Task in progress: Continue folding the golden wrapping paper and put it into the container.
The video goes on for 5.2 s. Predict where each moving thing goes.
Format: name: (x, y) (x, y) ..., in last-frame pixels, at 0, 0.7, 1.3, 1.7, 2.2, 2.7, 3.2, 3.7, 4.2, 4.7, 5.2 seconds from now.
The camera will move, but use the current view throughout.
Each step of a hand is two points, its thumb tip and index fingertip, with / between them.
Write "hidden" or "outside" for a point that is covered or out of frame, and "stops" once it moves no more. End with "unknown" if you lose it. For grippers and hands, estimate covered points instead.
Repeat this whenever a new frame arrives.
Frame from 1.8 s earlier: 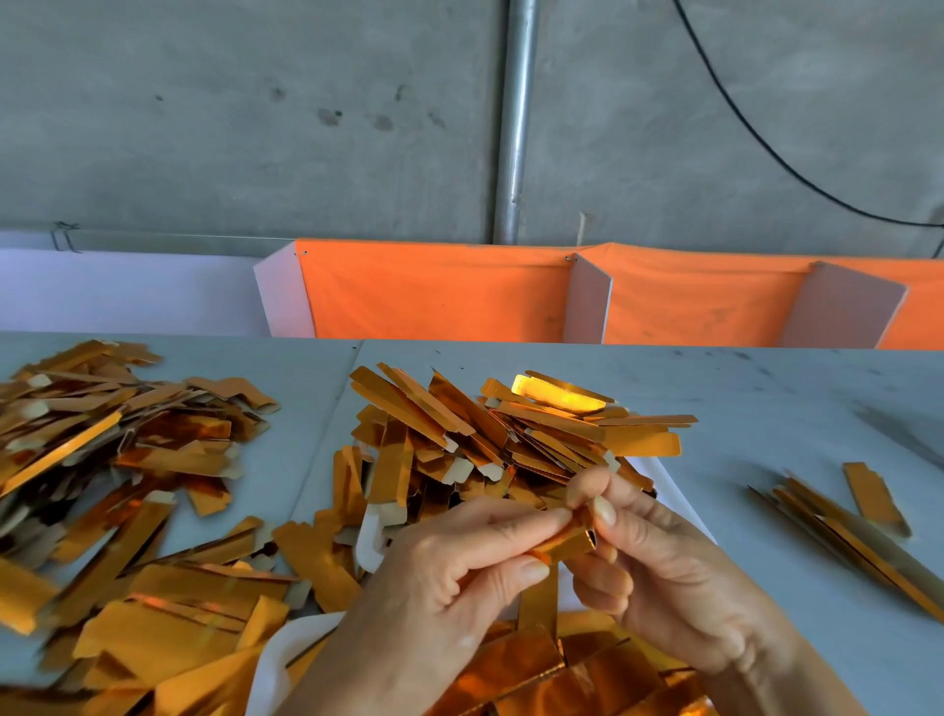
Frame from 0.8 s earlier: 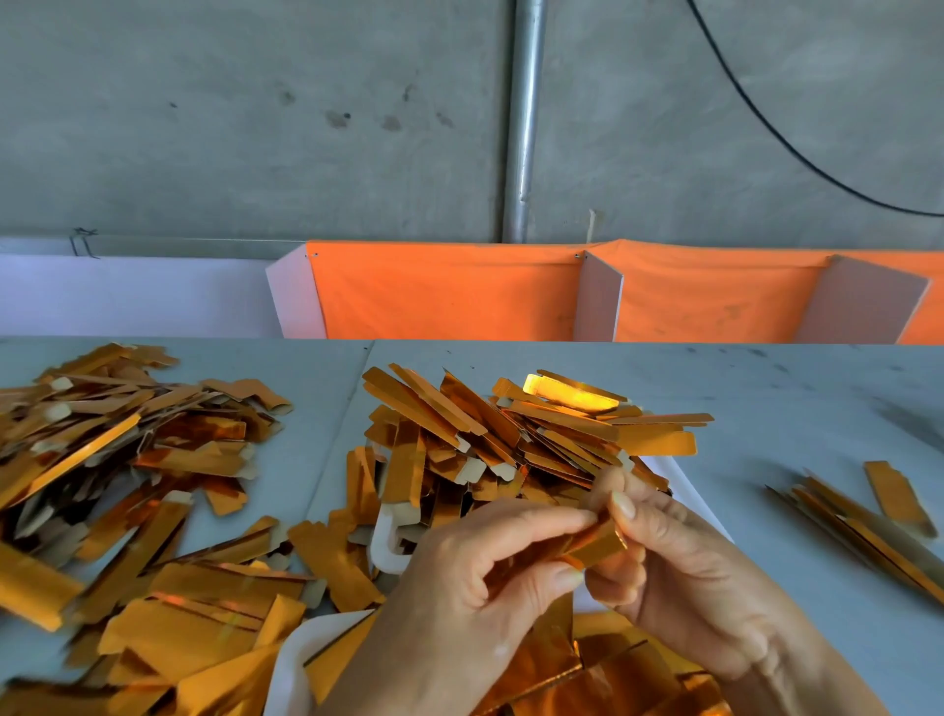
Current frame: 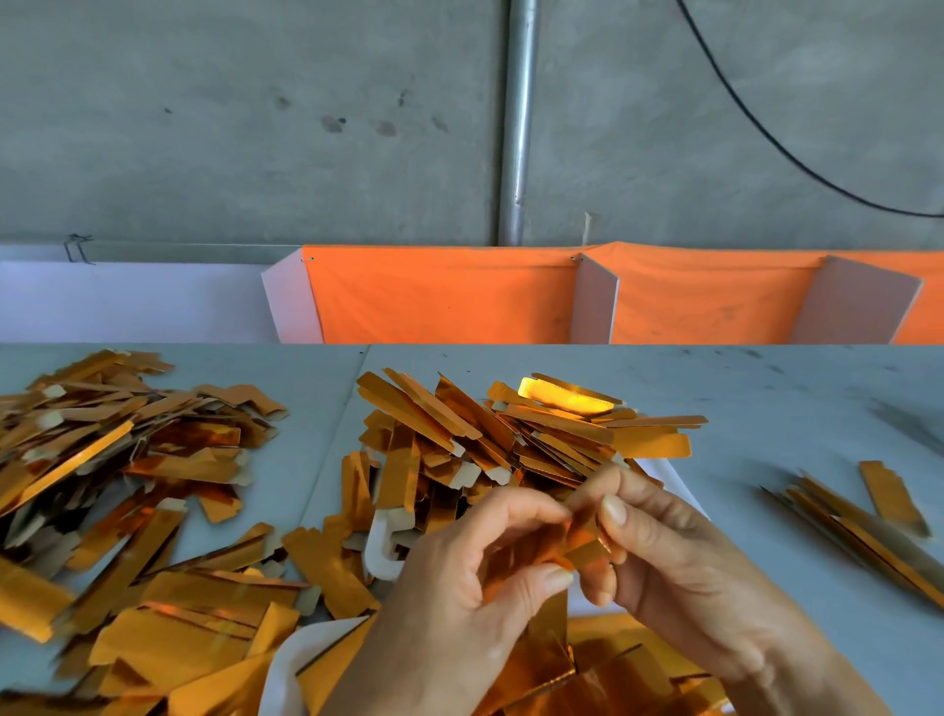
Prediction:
golden paper wrapper: (558, 548) (570, 550) (551, 518) (540, 522) (541, 521) (545, 532) (566, 536) (570, 524) (556, 519) (538, 530) (538, 538)
left hand: (578, 572)/(588, 503) (568, 566)/(604, 520) (528, 517)/(553, 447) (490, 519)/(533, 445) (508, 521)/(534, 435) (506, 521)/(534, 433) (555, 525)/(567, 449) (578, 626)/(566, 531) (559, 623)/(550, 525) (576, 548)/(547, 447) (583, 567)/(552, 514)

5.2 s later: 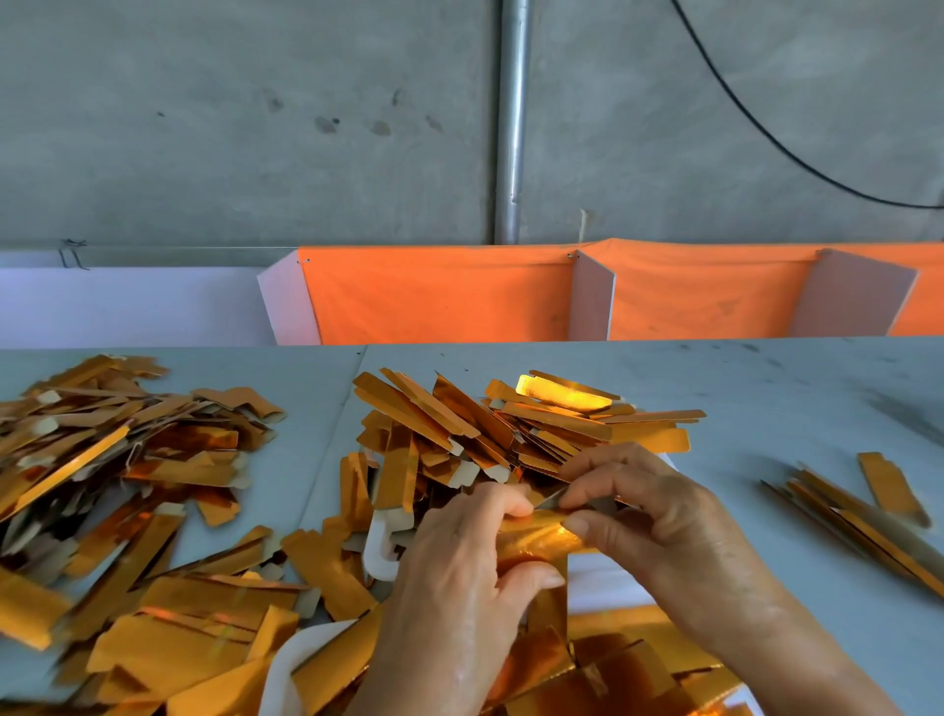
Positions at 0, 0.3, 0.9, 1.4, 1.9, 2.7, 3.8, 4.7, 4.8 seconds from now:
golden paper wrapper: (537, 536) (539, 522) (545, 521) (545, 522) (544, 525) (557, 530) (549, 517) (548, 529) (544, 533)
left hand: (583, 564)/(550, 512) (545, 549)/(520, 517) (523, 529)/(527, 531) (516, 518)/(517, 517) (530, 520)/(511, 511) (586, 568)/(573, 500) (537, 509)/(556, 465) (547, 518)/(561, 494) (539, 527)/(561, 500)
right hand: (557, 524)/(552, 518) (574, 504)/(569, 492) (563, 529)/(553, 515) (571, 508)/(560, 506) (578, 511)/(574, 500) (576, 512)/(570, 483) (568, 524)/(553, 512) (563, 516)/(563, 499) (554, 527)/(538, 488)

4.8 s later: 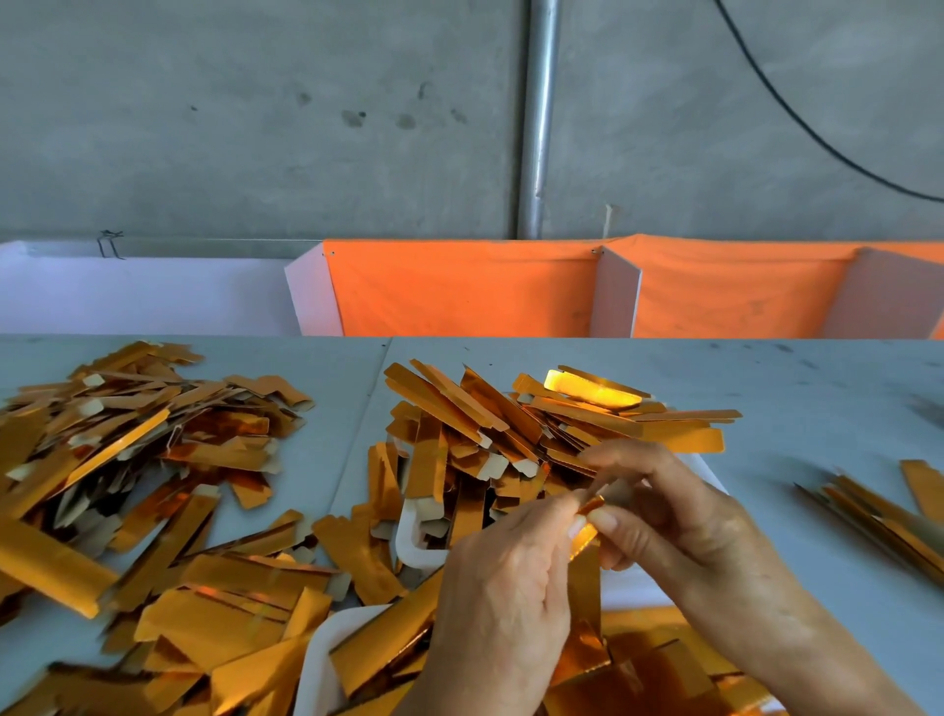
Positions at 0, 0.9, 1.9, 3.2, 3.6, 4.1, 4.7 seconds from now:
golden paper wrapper: (584, 527) (591, 526) (604, 517) (590, 522) (588, 538) (590, 536) (582, 537)
left hand: (578, 522)/(599, 496) (631, 564)/(605, 482) (612, 530)/(623, 456) (604, 540)/(613, 473) (611, 558)/(621, 484) (607, 556)/(615, 483) (614, 565)/(603, 511)
right hand: (595, 521)/(580, 481) (603, 502)/(583, 499) (664, 515)/(638, 510) (648, 543)/(632, 531) (623, 550)/(629, 534) (644, 551)/(608, 513) (627, 549)/(610, 522)

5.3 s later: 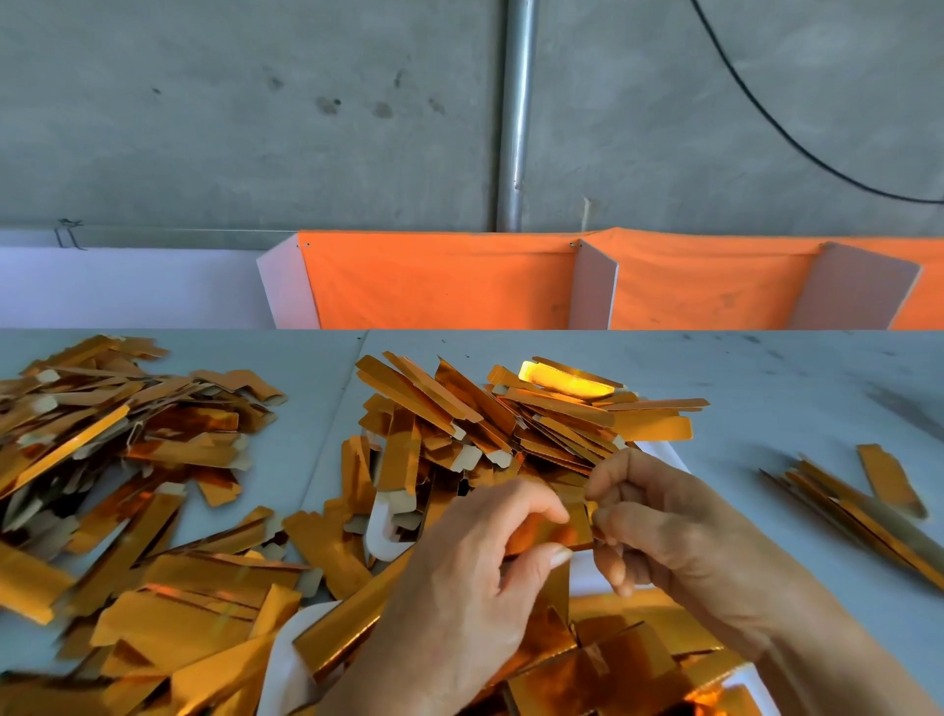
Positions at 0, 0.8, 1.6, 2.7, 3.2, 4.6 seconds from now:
golden paper wrapper: (556, 526) (568, 521) (549, 472) (568, 511) (571, 515) (636, 639)
left hand: (575, 547)/(573, 508) (575, 528)/(588, 501) (491, 484)/(490, 421) (561, 518)/(566, 458) (553, 503)/(570, 454) (520, 489)/(537, 487)
right hand: (590, 534)/(575, 509) (592, 504)/(575, 503) (605, 487)/(614, 475) (564, 503)/(559, 469) (555, 496)/(550, 483) (578, 592)/(575, 590)

